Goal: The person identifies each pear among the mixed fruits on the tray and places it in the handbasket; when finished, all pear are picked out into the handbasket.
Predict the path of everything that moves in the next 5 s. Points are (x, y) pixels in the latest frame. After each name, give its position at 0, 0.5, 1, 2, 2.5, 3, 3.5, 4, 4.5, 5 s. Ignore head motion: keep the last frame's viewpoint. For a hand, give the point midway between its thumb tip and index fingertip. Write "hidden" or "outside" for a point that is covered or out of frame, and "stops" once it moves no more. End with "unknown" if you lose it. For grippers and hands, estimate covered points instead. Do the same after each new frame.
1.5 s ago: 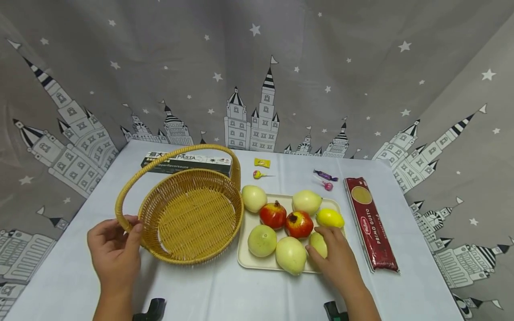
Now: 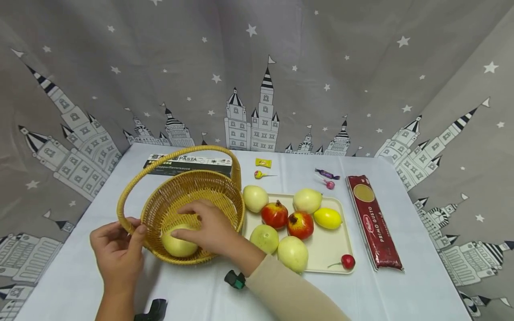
yellow-green pear: (293, 253) (291, 252) (291, 254) (202, 228) (198, 243) (201, 259) stops
round green pear: (264, 240) (264, 240) (264, 240) (264, 240) (264, 240) (264, 240) (263, 244) (264, 242) (234, 221) (212, 220)
right hand: (169, 221) (272, 246) (272, 255) (181, 224) (176, 239) (237, 228) (243, 243) (244, 240) (211, 219) (190, 219)

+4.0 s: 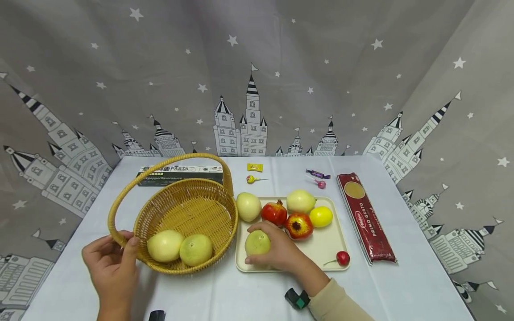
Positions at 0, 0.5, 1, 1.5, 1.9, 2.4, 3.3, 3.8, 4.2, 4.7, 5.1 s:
round green pear: (258, 244) (225, 225) (204, 225) (207, 234) stops
pale yellow-green pear: (248, 207) (248, 207) (248, 207) (248, 207) (246, 204) (249, 213) (254, 215) (253, 210) (216, 204) (159, 199) (171, 209)
right hand: (238, 244) (203, 223) (182, 225) (185, 226) (226, 199) (235, 207) (235, 210) (234, 206) (193, 204) (138, 201) (150, 208)

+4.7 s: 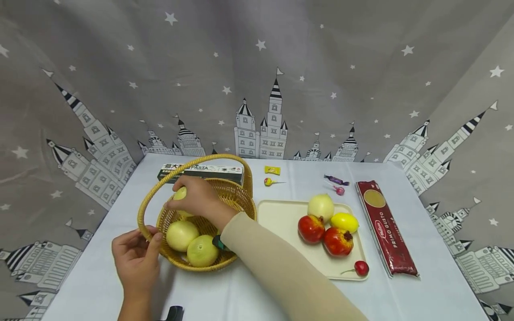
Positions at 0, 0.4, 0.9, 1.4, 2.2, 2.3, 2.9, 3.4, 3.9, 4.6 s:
pale yellow-green pear: (181, 196) (191, 207) (196, 209) stops
pale yellow pear: (320, 208) (320, 208) (320, 208) (319, 205) (289, 202) (279, 211) (273, 216) (281, 219) (282, 221) (268, 204)
right hand: (162, 198) (172, 204) (190, 203) (301, 191) (273, 197) (264, 204) (256, 207) (260, 208) (262, 213) (245, 203)

